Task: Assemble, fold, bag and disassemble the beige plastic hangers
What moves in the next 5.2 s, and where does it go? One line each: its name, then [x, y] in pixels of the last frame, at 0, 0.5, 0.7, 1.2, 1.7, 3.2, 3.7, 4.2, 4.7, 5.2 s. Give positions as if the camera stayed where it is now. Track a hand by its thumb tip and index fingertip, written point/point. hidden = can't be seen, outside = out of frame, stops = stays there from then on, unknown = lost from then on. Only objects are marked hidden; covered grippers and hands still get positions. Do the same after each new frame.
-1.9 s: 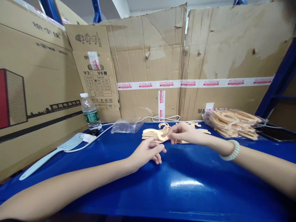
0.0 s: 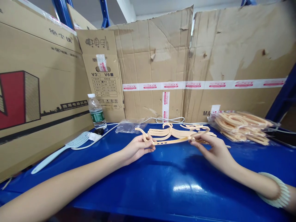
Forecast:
beige plastic hanger body: [189, 138] [185, 143] [187, 136] [180, 144] [177, 146] [174, 141] stops
beige hanger end piece: [145, 135] [140, 136] [140, 135] [140, 151] [136, 155] [140, 144] stops
beige hanger end piece: hidden hidden hidden hidden hidden hidden hidden [193, 125] [192, 125] [159, 154]
left hand: [155, 142]/[151, 142] [153, 144]/[145, 142] [154, 140]/[148, 140] [169, 187]/[173, 183] [167, 181]/[170, 165] [166, 174]/[172, 167] [166, 173]/[173, 168] [166, 174]/[173, 168] [165, 173]/[173, 168] [169, 163]/[173, 148]
right hand: [193, 141]/[191, 142] [191, 150]/[187, 148] [191, 144]/[188, 142] [187, 149]/[183, 147] [184, 151]/[182, 152] [199, 131]/[195, 130] [197, 132]/[194, 131] [197, 132]/[196, 134] [197, 129]/[193, 129] [185, 150]/[175, 153]

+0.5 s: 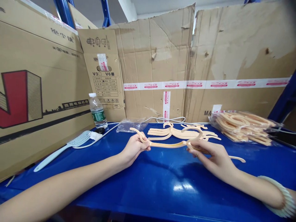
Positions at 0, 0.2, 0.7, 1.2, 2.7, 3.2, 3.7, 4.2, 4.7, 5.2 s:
beige plastic hanger body: [186, 143] [188, 136] [181, 144] [177, 146] [175, 140] stops
beige hanger end piece: [140, 135] [140, 134] [141, 150] [136, 154] [140, 144] stops
beige hanger end piece: hidden hidden hidden hidden hidden hidden [194, 124] [193, 124] [160, 154] [153, 145]
left hand: [154, 144]/[146, 142] [154, 140]/[148, 139] [169, 187]/[173, 183] [167, 180]/[171, 164] [166, 173]/[173, 167] [166, 173]/[173, 168] [166, 173]/[173, 167] [166, 173]/[173, 168] [169, 163]/[173, 148] [160, 141]/[158, 151]
right hand: [192, 149]/[187, 147] [191, 144]/[189, 141] [187, 149]/[184, 147] [185, 151]/[182, 151] [199, 131]/[196, 130] [198, 132]/[194, 131] [198, 131]/[197, 134] [198, 128]/[194, 128] [186, 150]/[175, 153] [190, 137]/[190, 138]

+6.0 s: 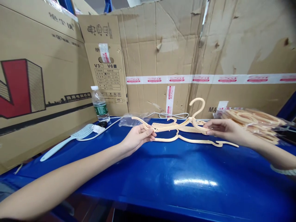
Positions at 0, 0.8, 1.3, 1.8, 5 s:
beige plastic hanger body: [190, 120] [189, 126] [190, 124] [188, 120] [182, 138]
beige hanger end piece: [144, 123] [144, 122] [143, 122] [144, 125] [142, 141]
left hand: [156, 129]/[152, 129] [154, 128]/[150, 130] [154, 128]/[149, 129] [156, 131]/[150, 132] [168, 168]/[177, 159]
right hand: [206, 134]/[204, 132] [204, 136]/[205, 135] [208, 140]/[207, 140] [206, 137]/[204, 137] unknown

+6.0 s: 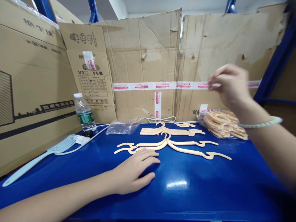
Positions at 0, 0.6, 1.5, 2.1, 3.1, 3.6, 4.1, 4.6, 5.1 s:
beige plastic hanger body: [163, 129] [163, 129] [163, 129] [163, 129] [175, 127] [179, 132] [179, 136] [174, 133] [175, 125]
beige hanger end piece: hidden [184, 124] [154, 126] [143, 146] [126, 131] [132, 134] [131, 136] [126, 137] [127, 136]
left hand: [153, 175]/[162, 166] [154, 175]/[163, 166] [154, 158]/[157, 149] [154, 151]/[146, 155] [140, 136]/[138, 137] [143, 140]/[141, 141] [143, 143]/[139, 144] [141, 143]/[135, 144] [153, 161]/[156, 163]
right hand: [199, 87]/[194, 87] [189, 126]/[187, 124] [163, 129]/[163, 130] [171, 131]/[168, 131] [182, 134]/[182, 135] [186, 137]/[184, 136] [186, 138]/[183, 139] [183, 143]/[182, 145] [183, 140]/[183, 136]

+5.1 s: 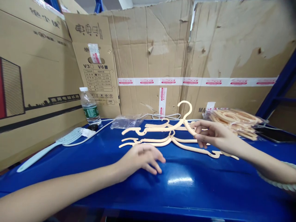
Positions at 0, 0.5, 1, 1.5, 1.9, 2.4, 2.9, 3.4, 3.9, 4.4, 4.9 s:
beige plastic hanger body: [172, 139] [172, 139] [172, 139] [172, 139] [176, 138] [178, 138] stops
beige plastic hanger body: [184, 121] [173, 145] [175, 141] [176, 140] [178, 140] [181, 141] stops
beige hanger end piece: [132, 139] [132, 139] [132, 139] [132, 139] [136, 137] [139, 136] stops
beige hanger end piece: [130, 144] [130, 144] [130, 144] [130, 144] [134, 141] [136, 140] stops
beige hanger end piece: [135, 130] [128, 151] [132, 146] [132, 145] [132, 144] [135, 143] [138, 143] stops
left hand: [160, 156]/[162, 159] [165, 190]/[169, 174] [162, 180]/[167, 164] [161, 169]/[162, 148] [160, 166]/[159, 145] [159, 165]/[160, 145] [158, 162]/[162, 143] [159, 173]/[171, 160] [159, 174]/[171, 161] [159, 174]/[171, 161] [159, 173]/[170, 166]
right hand: [191, 137]/[190, 133] [190, 152]/[189, 156] [190, 144]/[189, 146] [205, 139]/[198, 134] [204, 145]/[196, 140] [210, 145]/[203, 143] [207, 138]/[202, 136] [208, 131]/[210, 135] [206, 133]/[208, 136] [205, 134]/[208, 137] [205, 132]/[206, 135]

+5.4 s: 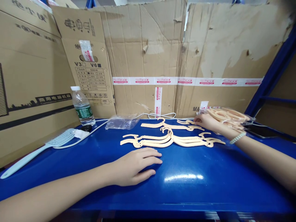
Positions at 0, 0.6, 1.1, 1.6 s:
beige hanger end piece: [186, 122] [186, 121] [158, 132] [141, 135]
left hand: [154, 173]/[165, 166] [154, 174]/[164, 166] [160, 157]/[162, 151] [150, 139]/[147, 145]
right hand: [195, 122]/[194, 123] [188, 120]/[192, 121] [169, 142]/[169, 145] [175, 126]/[173, 127]

